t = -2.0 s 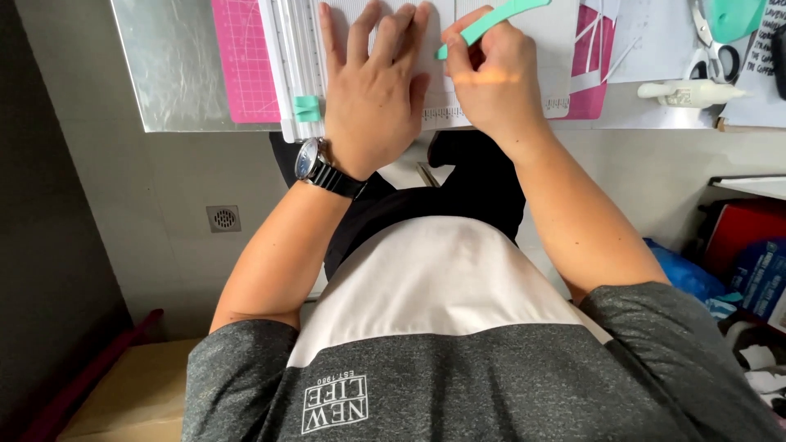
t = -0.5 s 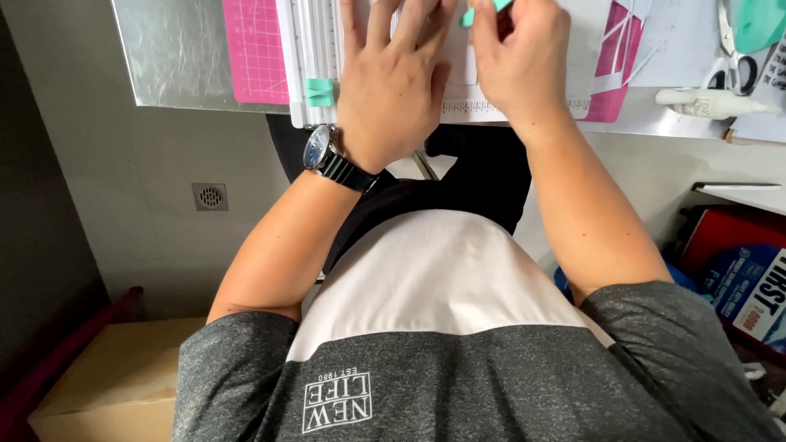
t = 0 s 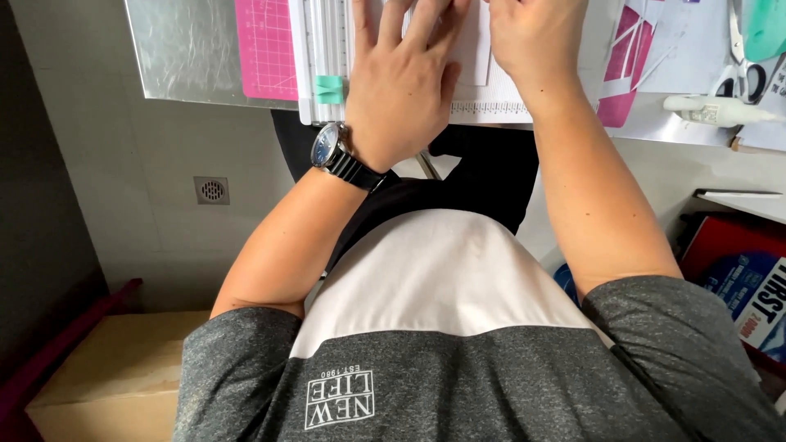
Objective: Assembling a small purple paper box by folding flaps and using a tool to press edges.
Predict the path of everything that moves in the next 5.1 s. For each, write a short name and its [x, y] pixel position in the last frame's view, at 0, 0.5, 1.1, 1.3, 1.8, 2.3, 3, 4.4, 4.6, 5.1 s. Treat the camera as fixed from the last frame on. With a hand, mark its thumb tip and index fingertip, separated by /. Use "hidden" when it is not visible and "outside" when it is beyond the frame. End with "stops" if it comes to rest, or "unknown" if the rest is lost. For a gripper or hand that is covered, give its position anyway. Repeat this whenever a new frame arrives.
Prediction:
mint green scoring tool: [490, 7] [480, 6] [528, 54] [547, 38] outside outside stops
small purple and white paper flap: [474, 52] [473, 57] [468, 47] [483, 35] [456, 7] [502, 20] [487, 23] [497, 57] [493, 67] [516, 66]
left hand: [449, 63]/outside [452, 61]/[460, 3] [453, 60]/[460, 8] [452, 62]/outside [464, 63]/outside [491, 45]/[474, 7] [477, 45]/outside [482, 76]/[491, 54] [478, 75]/[491, 48] [485, 47]/[481, 24]

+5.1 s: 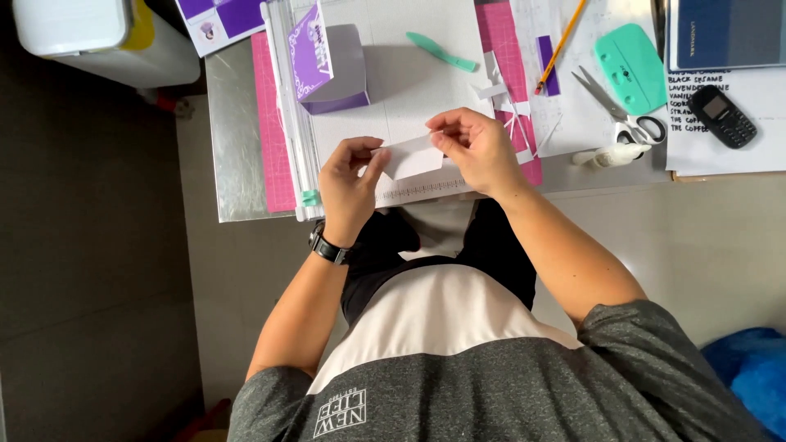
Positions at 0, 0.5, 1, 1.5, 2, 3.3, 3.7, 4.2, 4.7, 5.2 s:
small purple and white paper flap: [411, 157] [459, 153] [468, 137] [463, 119] [453, 138] [422, 168] [391, 185] [390, 198] [399, 191] [395, 182]
purple paper box: [328, 66] [328, 66] [331, 66] [353, 126] [405, 189] [384, 195] [369, 197] [361, 211] [367, 207] [367, 195]
left hand: [385, 151]/[377, 141] [300, 94]/[278, 70] [311, 21]/[312, 22] [332, 75]/[336, 69] [401, 138]/[405, 135] [402, 154]/[388, 149] [365, 149]/[350, 157] [370, 174]/[363, 176] [386, 171]/[373, 167] [384, 154]/[376, 159]
right hand: [431, 137]/[429, 127] [461, 148]/[476, 146] [478, 148]/[469, 115] [499, 151]/[476, 108] [481, 168]/[482, 127] [432, 195]/[436, 142] [440, 168]/[404, 163] [406, 220]/[396, 142] [399, 216]/[397, 139] [397, 198]/[397, 130]

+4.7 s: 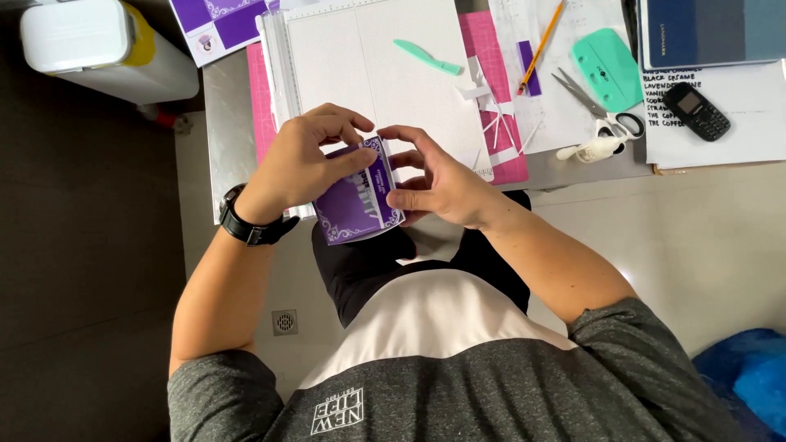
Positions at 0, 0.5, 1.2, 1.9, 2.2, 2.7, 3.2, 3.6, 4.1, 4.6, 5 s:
small purple and white paper flap: [384, 182] [381, 174] [294, 105] [329, 133] stops
purple paper box: [354, 196] [354, 186] [410, 90] [376, 115] [390, 95] [363, 122] [381, 115] [380, 112] [374, 103] stops
left hand: [371, 160]/[359, 158] [368, 144]/[361, 150] [265, 106]/[270, 102] [372, 175]/[301, 90] [368, 172]/[289, 101] [367, 204]/[295, 94] [378, 167]/[345, 82] [362, 158]/[371, 78] [379, 159]/[362, 65] [371, 156]/[338, 62] [380, 157]/[356, 61]
right hand: [384, 203]/[382, 132] [383, 188]/[382, 124] [423, 132]/[430, 70] [401, 147]/[385, 101] [406, 132]/[395, 98] [399, 128]/[402, 89] [410, 123]/[406, 114] [444, 131]/[441, 105] [497, 161]/[490, 141] [737, 112]/[742, 84] [616, 127]/[620, 107]

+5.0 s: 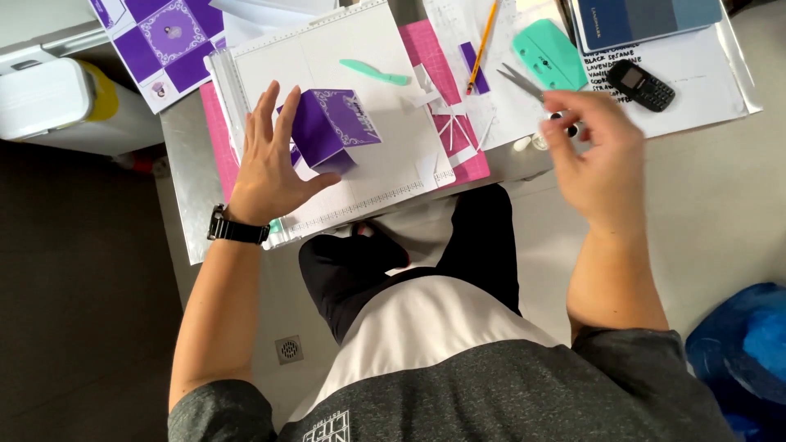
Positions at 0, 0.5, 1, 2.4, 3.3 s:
left hand: [339, 178]/[297, 91] [323, 174]/[295, 93] [324, 174]/[291, 94] [328, 167]/[276, 91] [234, 179]/[236, 183]
right hand: [550, 119]/[550, 99] [469, 167]/[464, 149] [408, 222]/[398, 206] [622, 54]/[620, 41] [434, 209]/[446, 190]

